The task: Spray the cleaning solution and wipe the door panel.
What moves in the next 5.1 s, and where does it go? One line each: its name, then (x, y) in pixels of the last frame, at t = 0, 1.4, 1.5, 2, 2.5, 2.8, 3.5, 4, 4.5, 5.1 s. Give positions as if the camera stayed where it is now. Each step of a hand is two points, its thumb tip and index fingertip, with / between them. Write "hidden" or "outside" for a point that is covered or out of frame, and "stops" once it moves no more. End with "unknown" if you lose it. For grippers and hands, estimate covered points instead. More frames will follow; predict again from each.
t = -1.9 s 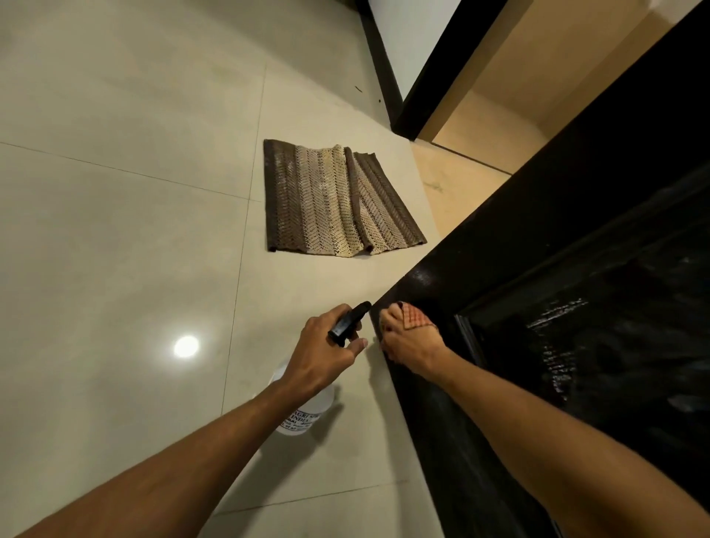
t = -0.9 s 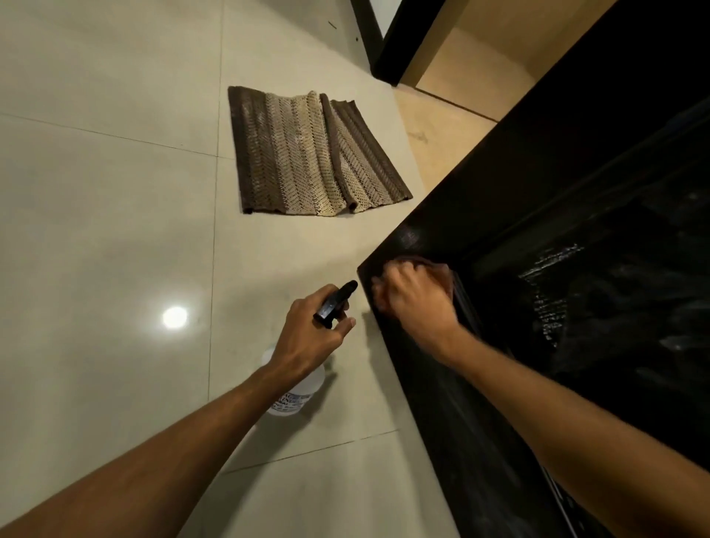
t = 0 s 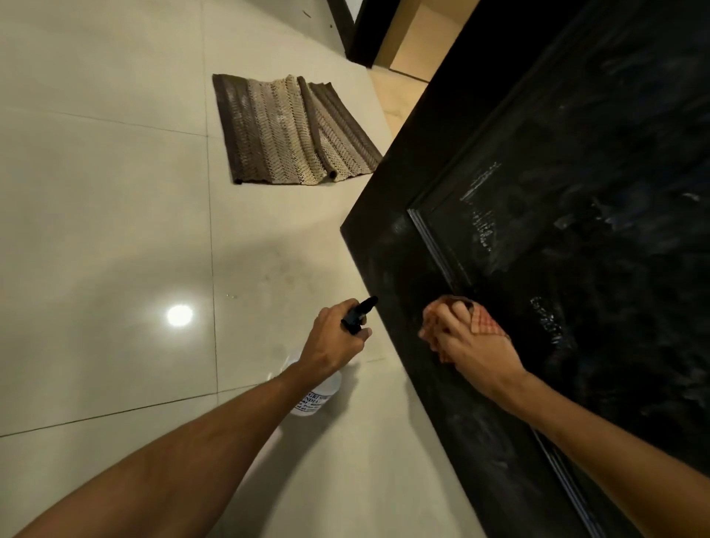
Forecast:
white spray bottle with black trigger: (321, 379) (316, 399) (324, 417) (357, 468) (323, 401) (309, 403) (359, 463) (369, 505) outside outside
red checkered cloth: (460, 323) (475, 373) (503, 392) (518, 440) (433, 344) (413, 347) (516, 465) (551, 485) outside outside
left hand: (370, 328)/(362, 321) (371, 349)/(363, 338) (382, 367)/(376, 355) (424, 418)/(412, 403) (374, 349)/(366, 340) (358, 350)/(353, 339) (425, 402)/(418, 395) (443, 443)/(439, 431) (524, 508)/(511, 489) outside
right hand: (463, 343)/(455, 322) (474, 402)/(464, 371) (498, 424)/(494, 385) (542, 506)/(517, 459) (428, 354)/(416, 338) (410, 368)/(399, 354) (513, 502)/(495, 478) outside/(537, 480) outside outside

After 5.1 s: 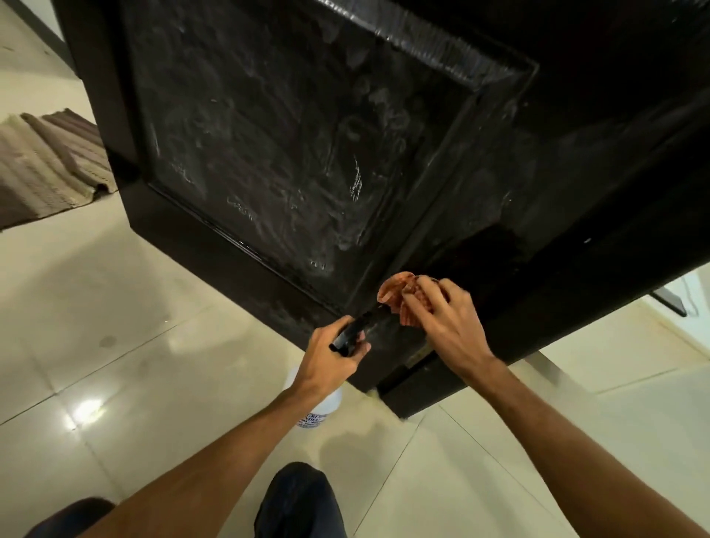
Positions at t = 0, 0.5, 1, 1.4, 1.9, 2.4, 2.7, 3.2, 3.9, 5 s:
white spray bottle with black trigger: (321, 397) (308, 388) (323, 387) (332, 375) (344, 372) (336, 373) (310, 395) (295, 411) (272, 410) (241, 389)
red checkered cloth: (406, 296) (396, 275) (519, 180) (533, 125) (565, 157) (458, 270) (400, 298) (383, 323) (351, 365) (318, 364)
left hand: (369, 345)/(361, 337) (356, 338)/(346, 326) (373, 334)/(366, 324) (385, 318)/(378, 304) (402, 315)/(396, 303) (395, 316)/(387, 304) (360, 337)/(354, 330) (348, 367)/(341, 361) (316, 367)/(308, 357) (278, 343)/(270, 336)
right hand: (429, 314)/(415, 286) (421, 297)/(410, 266) (540, 199)/(543, 169) (552, 145)/(564, 103) (574, 177)/(596, 131) (486, 304)/(476, 257) (430, 332)/(414, 294) (411, 362)/(394, 322) (364, 377)/(352, 364) (333, 373)/(320, 364)

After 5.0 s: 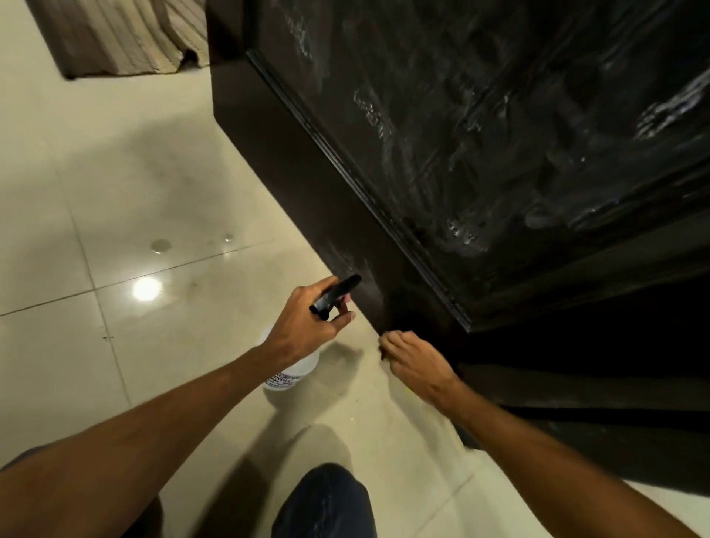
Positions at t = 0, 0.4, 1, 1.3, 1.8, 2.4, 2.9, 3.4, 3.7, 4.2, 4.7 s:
white spray bottle with black trigger: (296, 359) (271, 329) (271, 330) (280, 352) (272, 354) (209, 284) (224, 317) (273, 362) (276, 366) (319, 368) (347, 397)
red checkered cloth: (387, 346) (352, 302) (364, 271) (390, 287) (396, 325) (299, 236) (342, 288) (397, 358) (428, 356) (470, 372) (531, 374)
left hand: (357, 315)/(348, 302) (328, 281)/(321, 267) (324, 280)/(316, 267) (339, 296)/(333, 283) (330, 298)/(319, 286) (259, 226)/(247, 218) (277, 258)/(266, 247) (325, 302)/(318, 288) (331, 312)/(327, 301) (378, 320)/(375, 310) (421, 343)/(419, 330)
right hand: (403, 364)/(388, 347) (371, 318)/(349, 302) (385, 287)/(373, 263) (415, 301)/(402, 272) (411, 343)/(394, 323) (324, 258)/(300, 229) (359, 303)/(336, 276) (419, 381)/(404, 357) (452, 389)/(441, 358) (500, 435)/(494, 386) (536, 426)/(564, 372)

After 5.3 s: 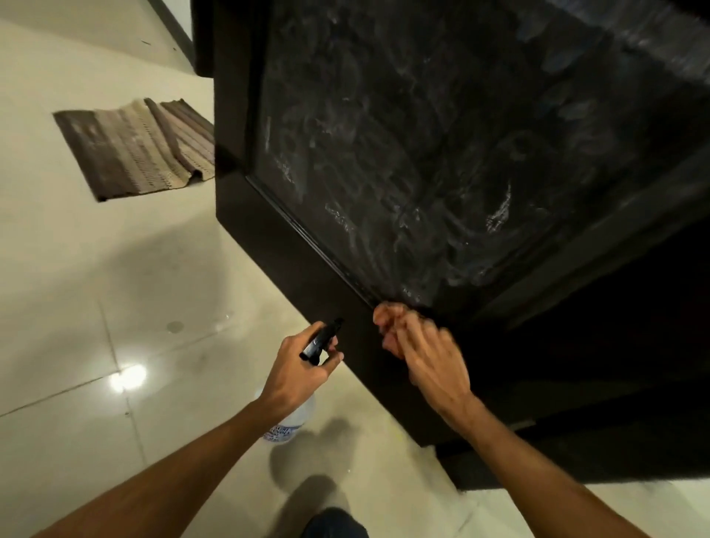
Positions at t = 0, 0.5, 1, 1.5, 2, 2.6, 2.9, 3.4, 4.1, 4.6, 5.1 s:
white spray bottle with black trigger: (290, 410) (235, 357) (194, 331) (214, 333) (246, 337) (284, 341) (293, 337) (317, 339) (282, 275) (246, 243) (213, 205)
red checkered cloth: (392, 327) (314, 296) (254, 257) (283, 250) (363, 266) (402, 265) (423, 247) (445, 272) (439, 100) (339, 174) (291, 66)
left hand: (343, 354)/(337, 345) (277, 302)/(265, 297) (233, 281)/(223, 277) (251, 282)/(241, 277) (297, 280)/(287, 269) (347, 279)/(339, 264) (358, 276)/(353, 258) (384, 272)/(379, 257) (349, 203)/(340, 190) (302, 173)/(292, 156) (257, 136)/(246, 123)
right hand: (423, 364)/(413, 328) (334, 311)/(317, 288) (269, 268)/(258, 255) (297, 277)/(286, 244) (379, 272)/(380, 252) (412, 286)/(411, 267) (433, 260)/(422, 242) (458, 305)/(464, 257) (442, 106)/(452, 62) (344, 201)/(335, 164) (291, 86)/(273, 48)

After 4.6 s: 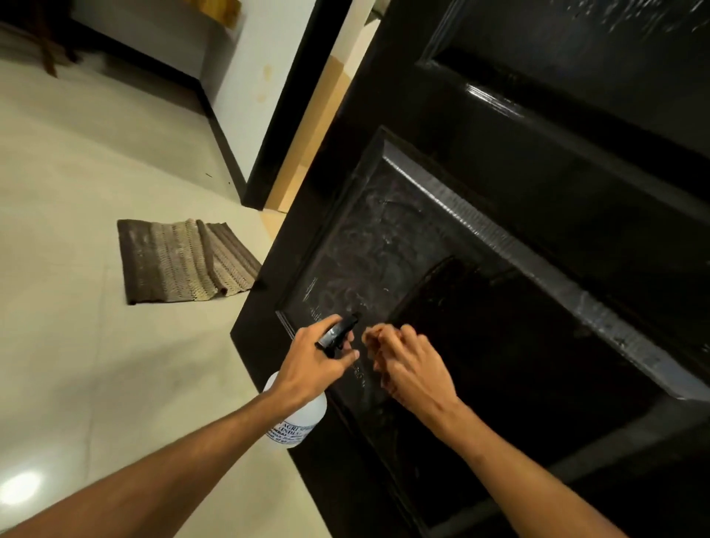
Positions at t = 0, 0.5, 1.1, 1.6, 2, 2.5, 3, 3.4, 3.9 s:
white spray bottle with black trigger: (300, 410) (272, 362) (242, 348) (225, 380) (224, 397) (252, 403) (258, 427) (256, 444) (278, 479)
red checkered cloth: (378, 349) (358, 266) (347, 217) (293, 302) (301, 315) (326, 351) (344, 411) (358, 430) (395, 474)
left hand: (358, 355)/(354, 342) (322, 311)/(317, 300) (292, 298)/(286, 286) (272, 330)/(265, 321) (270, 346)/(265, 334) (302, 349)/(298, 334) (312, 371)/(310, 357) (310, 387)/(307, 375) (336, 418)/(334, 405)
right hand: (379, 373)/(376, 340) (355, 277)/(349, 252) (347, 224)/(348, 199) (294, 319)/(286, 298) (304, 327)/(298, 307) (339, 372)/(330, 345) (359, 439)/(344, 407) (369, 450)/(353, 422) (408, 501)/(391, 466)

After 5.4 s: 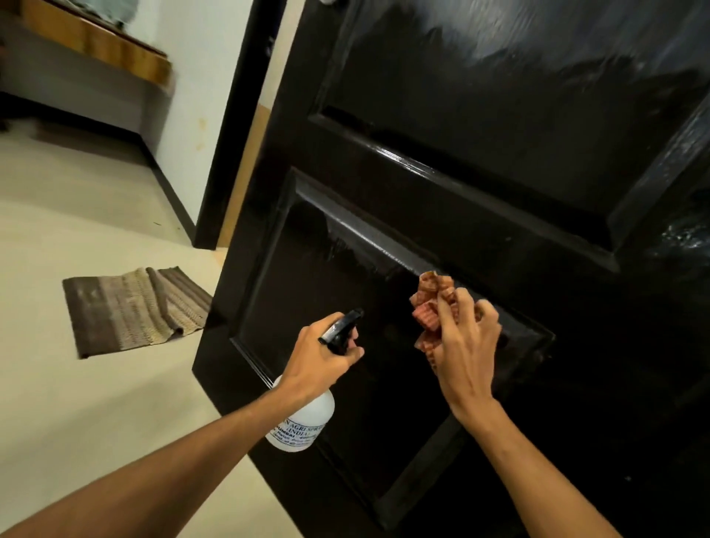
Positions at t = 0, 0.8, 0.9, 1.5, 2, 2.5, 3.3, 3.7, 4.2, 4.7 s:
white spray bottle with black trigger: (304, 412) (237, 340) (232, 335) (239, 391) (224, 440) (227, 454) (349, 367) (311, 326) (283, 301) (261, 284)
red checkered cloth: (434, 313) (315, 235) (300, 271) (354, 326) (332, 356) (349, 420) (466, 306) (392, 265) (365, 251) (327, 235)
left hand: (360, 351)/(355, 342) (284, 286)/(280, 279) (280, 283)/(276, 274) (288, 334)/(281, 325) (272, 382)/(267, 371) (278, 398)/(272, 387) (416, 311)/(405, 301) (369, 275)/(363, 267) (335, 251)/(332, 242) (313, 234)/(309, 223)
right hand: (440, 342)/(452, 298) (324, 264)/(324, 230) (314, 298)/(305, 263) (372, 356)/(364, 313) (347, 383)/(339, 343) (366, 447)/(358, 410) (493, 322)/(489, 293) (415, 265)/(410, 262) (382, 248)/(382, 252) (340, 229)/(343, 216)

